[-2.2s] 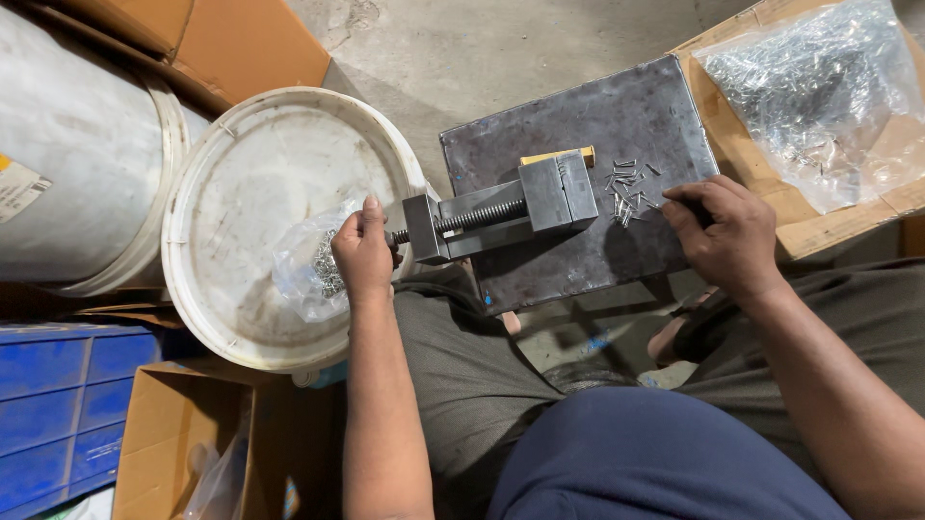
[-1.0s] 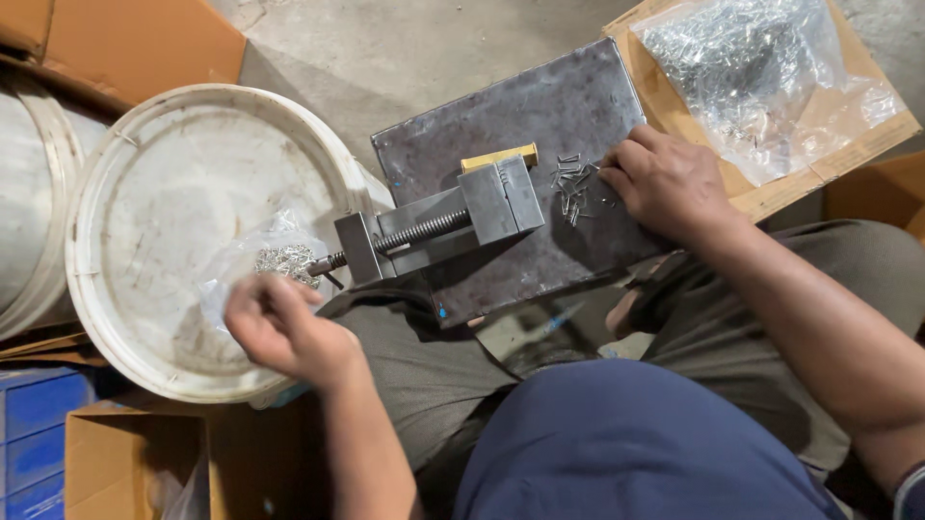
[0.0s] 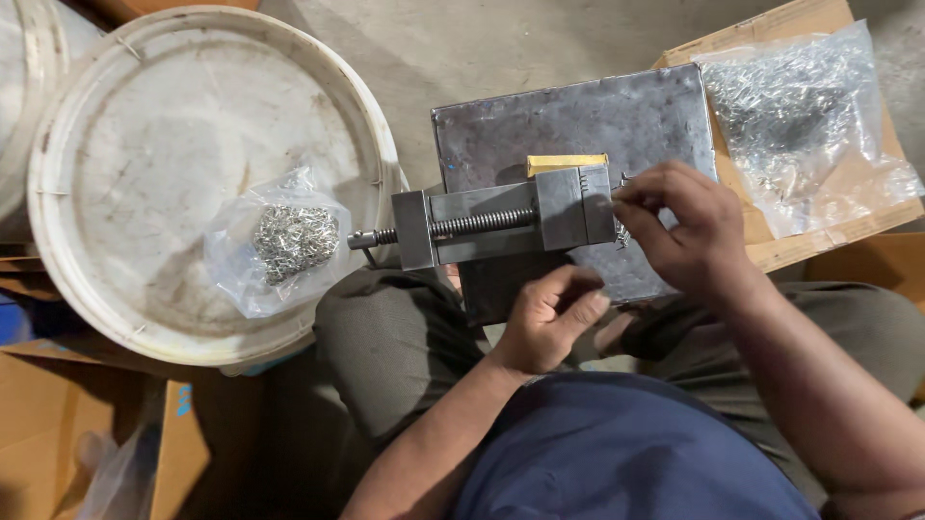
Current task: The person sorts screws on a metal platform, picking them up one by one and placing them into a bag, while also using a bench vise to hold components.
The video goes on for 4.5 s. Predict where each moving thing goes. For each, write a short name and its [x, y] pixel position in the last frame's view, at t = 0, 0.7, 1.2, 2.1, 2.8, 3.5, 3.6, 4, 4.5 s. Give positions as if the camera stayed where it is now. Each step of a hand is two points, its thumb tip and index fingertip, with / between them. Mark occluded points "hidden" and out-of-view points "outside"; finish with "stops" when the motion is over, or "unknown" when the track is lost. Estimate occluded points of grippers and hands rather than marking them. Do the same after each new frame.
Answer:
small metal screw: [610, 196] [581, 184] [574, 191] [574, 191] [574, 191] hidden hidden hidden hidden
small metal screw: hidden hidden hidden hidden [626, 213] [610, 271] [610, 273] [604, 288] [587, 189]
left hand: [599, 299]/[603, 290] [599, 297]/[602, 288] [596, 304]/[596, 294] [611, 308]/[607, 300] [619, 304]/[612, 292] [632, 299]/[622, 284] [621, 294]/[616, 290] [602, 301]/[603, 310] [604, 304]/[607, 296]
right hand: [618, 211]/[625, 201] [582, 190]/[588, 179] [656, 230]/[662, 219] [678, 231]/[680, 220] [644, 221]/[649, 214] [627, 272]/[631, 269] [624, 275]/[629, 270] [621, 291]/[624, 285] [597, 204]/[602, 192]

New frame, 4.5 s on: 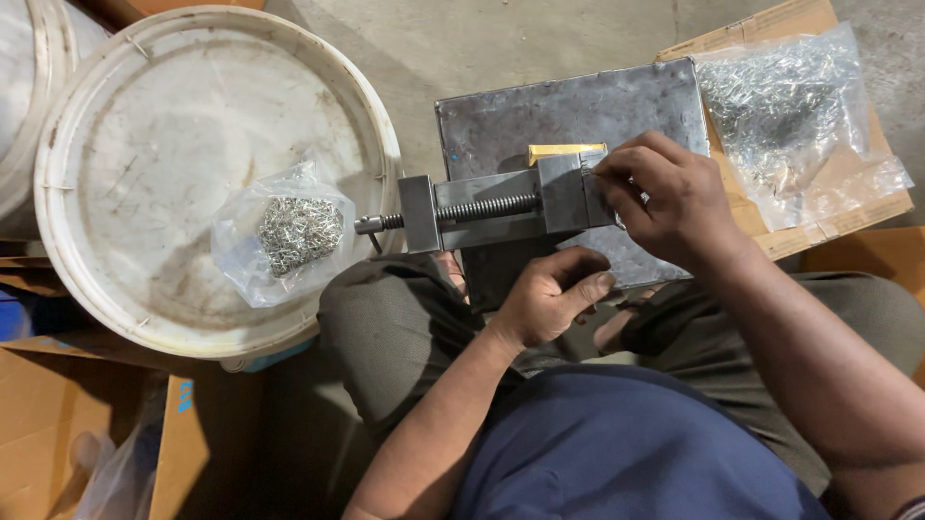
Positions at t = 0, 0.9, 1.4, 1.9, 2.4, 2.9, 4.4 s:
small metal screw: hidden hidden [617, 173] [606, 258] [611, 265] [608, 265] [585, 169]
left hand: [607, 282]/[609, 276] [606, 285]/[609, 275] [607, 285]/[608, 276] [617, 275]/[619, 259] [625, 290]/[616, 274] [602, 272]/[604, 279] [602, 270]/[605, 280]
right hand: [599, 182]/[604, 169] [660, 171]/[660, 160] [623, 179]/[630, 172] [619, 260]/[618, 251] [622, 261]/[622, 260] [625, 265]/[614, 265] [599, 175]/[602, 164]

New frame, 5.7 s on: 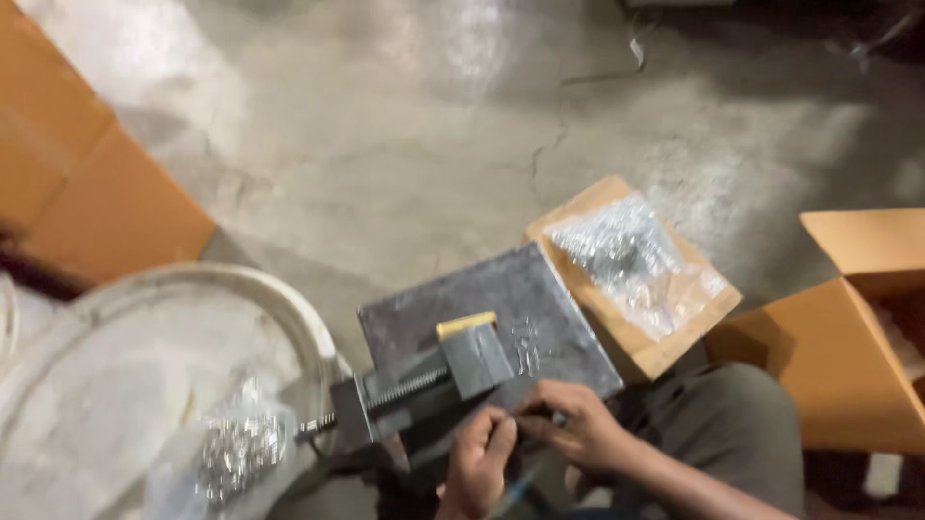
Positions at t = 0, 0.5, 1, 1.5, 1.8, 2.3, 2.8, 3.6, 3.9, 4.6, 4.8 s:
small metal screw: [513, 416] [523, 401] [524, 420] [497, 349] [480, 343] [480, 347] [480, 347] hidden hidden hidden hidden
small metal screw: hidden hidden hidden hidden hidden hidden [554, 354] [516, 414] [522, 421] [487, 342] [486, 341]
left hand: [510, 423]/[513, 430] [515, 424]/[508, 430] [516, 421]/[526, 435] [513, 418]/[519, 418] [518, 420]/[522, 418] [518, 423]/[521, 418] [523, 431]/[522, 428] [516, 428]/[517, 410] [512, 422]/[519, 428] [519, 422]/[524, 423] [522, 423]/[525, 424]
right hand: [525, 425]/[523, 412] [541, 400]/[537, 393] [533, 431]/[532, 409] [509, 355]/[509, 346] [491, 345]/[489, 336] [519, 332]/[515, 325] [562, 363]/[562, 351] [527, 409]/[526, 416] [526, 422]/[525, 415] [491, 349]/[495, 340] [489, 347]/[493, 338]

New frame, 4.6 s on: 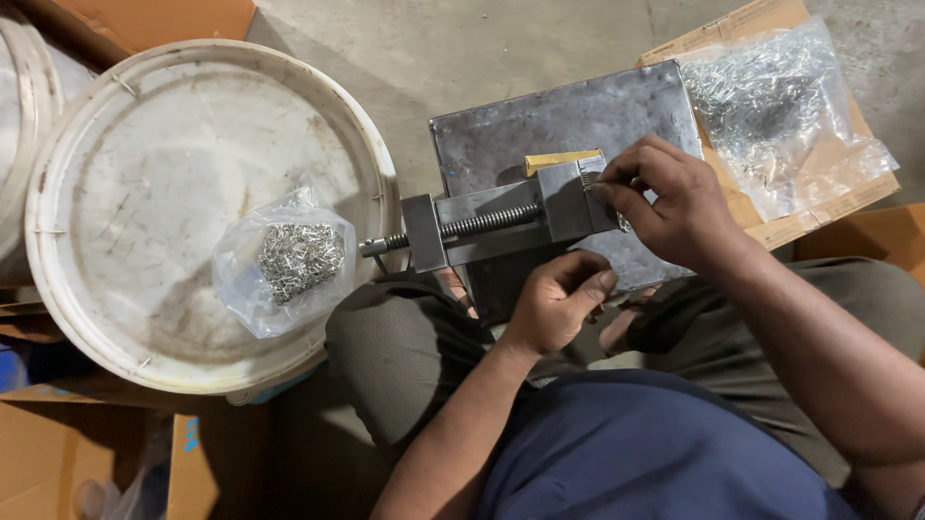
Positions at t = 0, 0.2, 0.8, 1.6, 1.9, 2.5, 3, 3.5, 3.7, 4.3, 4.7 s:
small metal screw: hidden hidden hidden [619, 208] [616, 256] [619, 265] [607, 268] [610, 191] [592, 185] [587, 176] [586, 171]
left hand: [610, 277]/[613, 279] [613, 279]/[613, 281] [607, 280]/[608, 283] [595, 279]/[594, 271] [632, 298]/[612, 250] [611, 278]/[615, 277] stops
right hand: [603, 190]/[610, 180] [601, 188]/[608, 178] [646, 225]/[651, 216] [630, 221]/[635, 215] [634, 255]/[629, 255] [640, 262]/[628, 258] [624, 273]/[625, 261] [626, 201]/[630, 194] [609, 191]/[611, 180] [599, 183]/[606, 172] [597, 177]/[604, 168]

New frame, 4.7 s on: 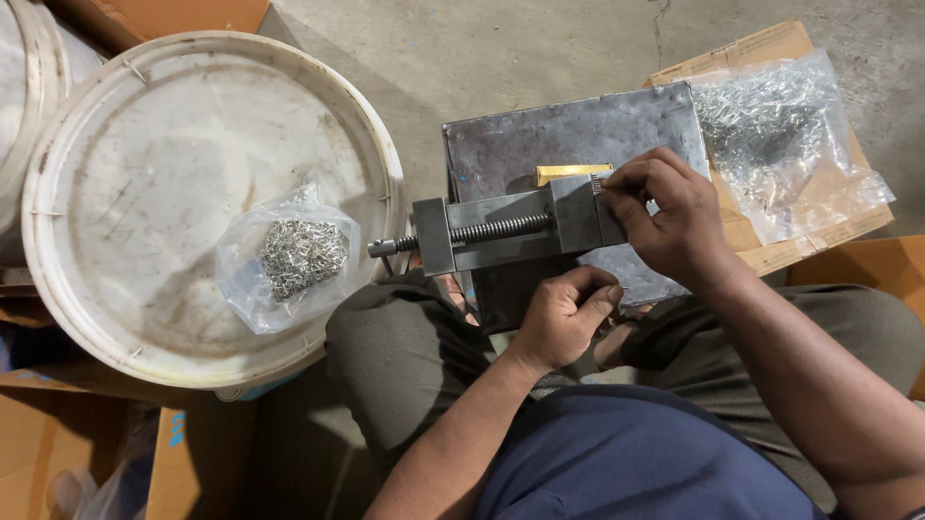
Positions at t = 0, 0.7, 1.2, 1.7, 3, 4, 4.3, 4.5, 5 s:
small metal screw: hidden [609, 282] [596, 276] [622, 187] [589, 200] hidden hidden hidden hidden
small metal screw: hidden hidden hidden hidden hidden [634, 227] [651, 221] [647, 222] [636, 228]
left hand: [618, 293]/[623, 296] [608, 291]/[616, 293] [592, 279]/[599, 284] [607, 293]/[610, 284] [610, 302]/[612, 287] stops
right hand: [608, 195]/[616, 186] [629, 289]/[628, 272] [611, 287]/[618, 275] [635, 200]/[640, 191] [683, 234]/[685, 223] [642, 231]/[645, 224] [658, 228]/[660, 217] [656, 229]/[657, 215] [643, 231]/[647, 227]

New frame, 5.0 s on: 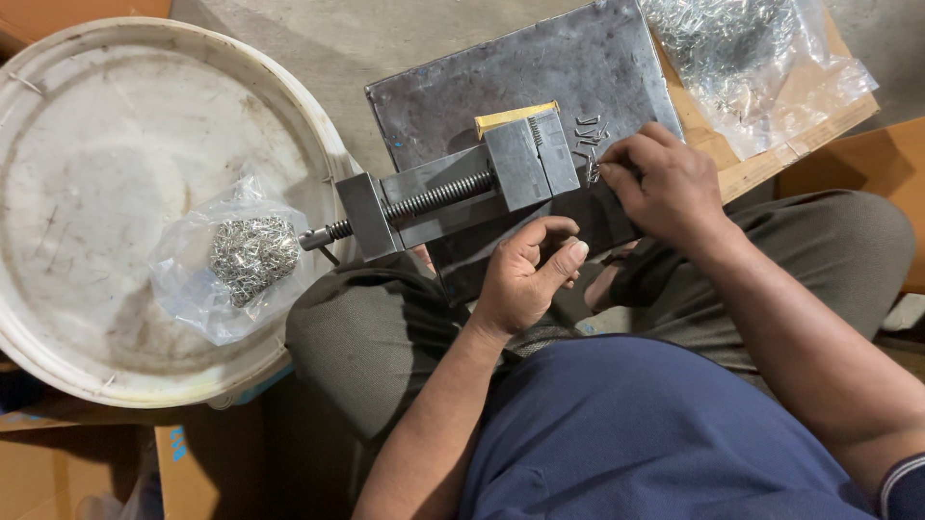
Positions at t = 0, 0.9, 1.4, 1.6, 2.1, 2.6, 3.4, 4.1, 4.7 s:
small metal screw: [598, 165] [580, 218] [582, 229] [577, 228] [584, 230] [555, 141] [546, 141] hidden hidden
small metal screw: hidden hidden hidden hidden hidden hidden hidden [583, 227] [561, 143]
left hand: [582, 249]/[583, 236] [589, 241]/[585, 228] [579, 237]/[579, 238] [581, 239]/[577, 240] [585, 241]/[583, 240] [570, 231]/[577, 235] [575, 228]/[582, 235] [588, 242]/[586, 240] [590, 244]/[586, 229]
right hand: [606, 167]/[611, 162] [594, 215]/[590, 215] [599, 222]/[586, 221] [596, 228]/[590, 225] [600, 230]/[595, 227] [574, 144]/[579, 131] [574, 139]/[572, 118] [597, 233]/[592, 214] [580, 152]/[585, 141]

